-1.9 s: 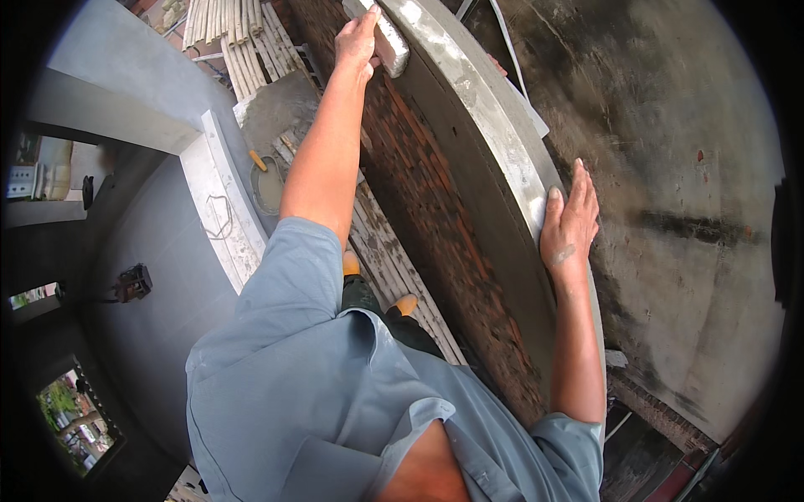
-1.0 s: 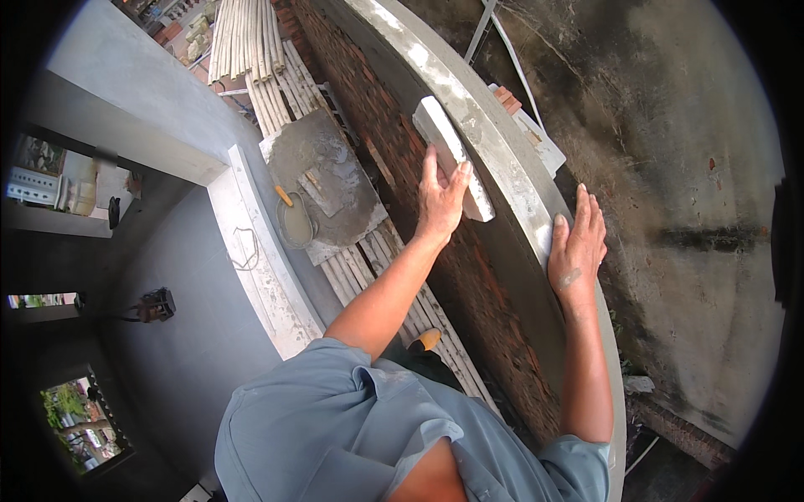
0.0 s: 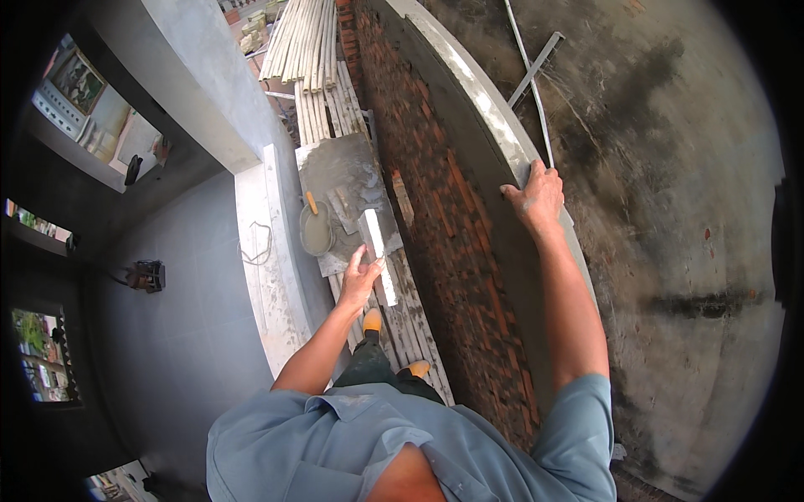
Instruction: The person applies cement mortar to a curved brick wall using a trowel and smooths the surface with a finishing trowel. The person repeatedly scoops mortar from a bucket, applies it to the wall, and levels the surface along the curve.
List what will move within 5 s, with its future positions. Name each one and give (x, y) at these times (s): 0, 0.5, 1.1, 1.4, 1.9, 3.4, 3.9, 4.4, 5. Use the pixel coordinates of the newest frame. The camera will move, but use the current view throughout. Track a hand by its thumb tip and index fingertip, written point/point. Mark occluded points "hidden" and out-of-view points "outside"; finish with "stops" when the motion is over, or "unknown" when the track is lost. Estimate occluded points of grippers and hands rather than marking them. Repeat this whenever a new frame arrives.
white foam float block: (378, 257) (400, 249) (416, 231) (439, 149) (498, 182) (493, 196) (466, 129) (422, 65) (415, 55)
left hand: (379, 260)/(365, 245) (403, 255)/(386, 236) (416, 234)/(402, 218) (438, 145)/(429, 140) (509, 193)/(478, 165) (505, 200)/(478, 187) (474, 126)/(452, 121) (420, 51)/(418, 60) (414, 43)/(413, 50)
right hand: (507, 192)/(534, 172) (510, 191)/(532, 173) (544, 180)/(570, 161) (590, 271)/(613, 247) (582, 277)/(605, 253) (583, 277)/(605, 251) (589, 289)/(612, 260) (595, 298)/(618, 279) (593, 307)/(613, 285)

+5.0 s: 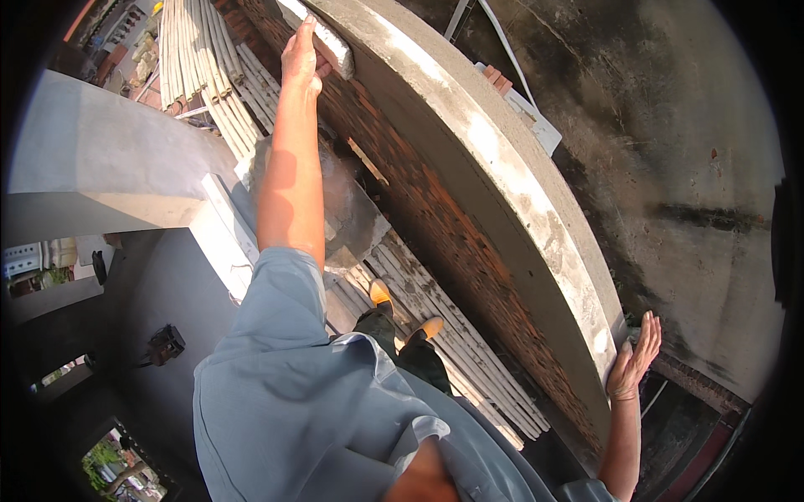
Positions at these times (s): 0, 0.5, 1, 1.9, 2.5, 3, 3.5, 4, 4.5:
white foam float block: (320, 35) (478, 204) (385, 259) (292, 312) (275, 321) (243, 285) (215, 296) (193, 287) (201, 300)
long metal straightedge: (518, 188) (518, 188) (518, 188) (580, 208) (460, 305) (382, 220) (336, 158) (315, 134) (303, 142)
left hand: (311, 21)/(315, 25) (497, 221)/(449, 185) (399, 277)/(356, 243) (300, 326)/(269, 309) (280, 325)/(258, 316) (243, 294)/(231, 285) (211, 298)/(212, 296) (191, 290)/(191, 288) (199, 300)/(196, 302)
right hand: (627, 343)/(648, 315) (626, 339)/(648, 309) (621, 338)/(635, 321) (610, 344)/(633, 327) (533, 466)/(555, 444) (455, 374)/(476, 353) (354, 249)/(370, 240) (314, 238)/(334, 219) (316, 206)/(331, 190)

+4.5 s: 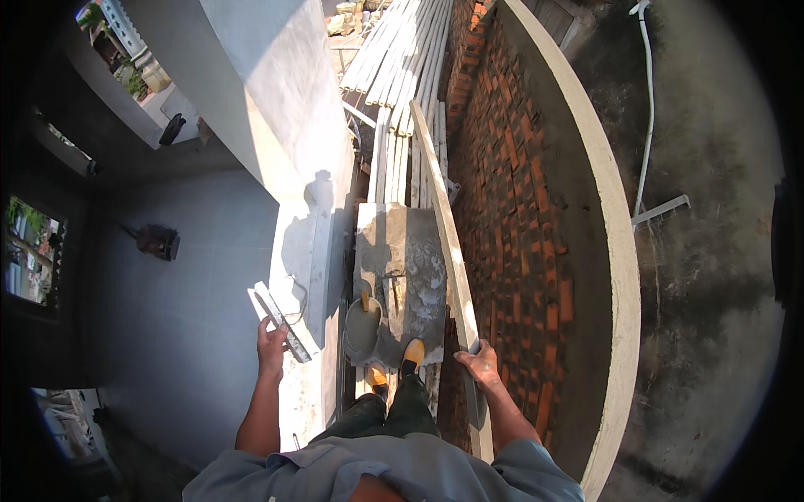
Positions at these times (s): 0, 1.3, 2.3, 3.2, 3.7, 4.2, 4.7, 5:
white foam float block: (281, 323) (308, 356) (356, 341) (362, 333) (338, 340) (324, 366) (392, 345) (364, 354)
long metal straightedge: (455, 264) (454, 188) hidden hidden hidden hidden (408, 149) (408, 149)
small mortar bucket with wooden-handled tool: (362, 329) (362, 329) (366, 326) (372, 339) (366, 334) (367, 324) (406, 334) (430, 362)
left hand: (284, 326)/(271, 316) (312, 360)/(295, 350) (360, 341)/(347, 340) (371, 336)/(352, 337) (336, 339)/(340, 340) (332, 372)/(316, 361) (379, 365)/(381, 345) (391, 383)/(397, 363)
right hand: (457, 353)/(471, 345) (447, 215)/(471, 208) (372, 328)/(375, 334) (372, 318)/(371, 323) (355, 372)/(360, 369) (348, 328)/(356, 341) (368, 341)/(373, 355) (398, 359)/(391, 368)

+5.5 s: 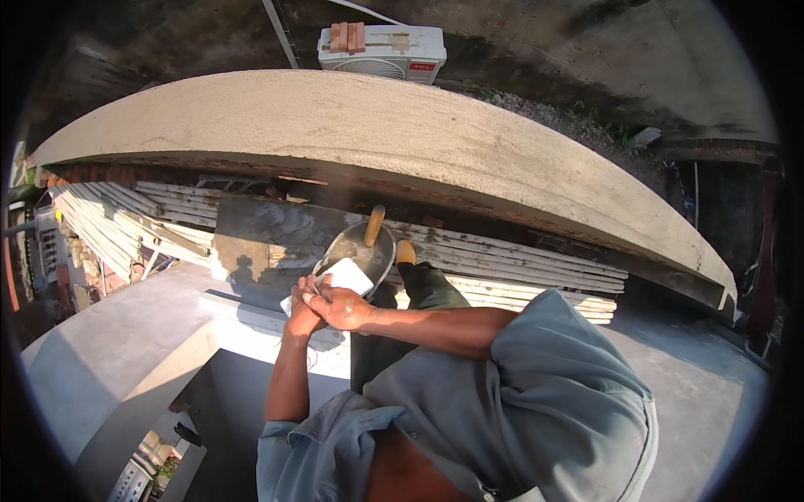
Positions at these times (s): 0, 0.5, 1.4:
white foam float block: (339, 281) (274, 247) (561, 123)
small mortar bucket with wooden-handled tool: (359, 255) (407, 255) (489, 298)
left hand: (335, 309)/(325, 281) (254, 291)/(260, 233) (517, 157)/(562, 113)
right hand: (305, 297)/(317, 294) (381, 265)/(386, 279) (518, 301)/(503, 311)

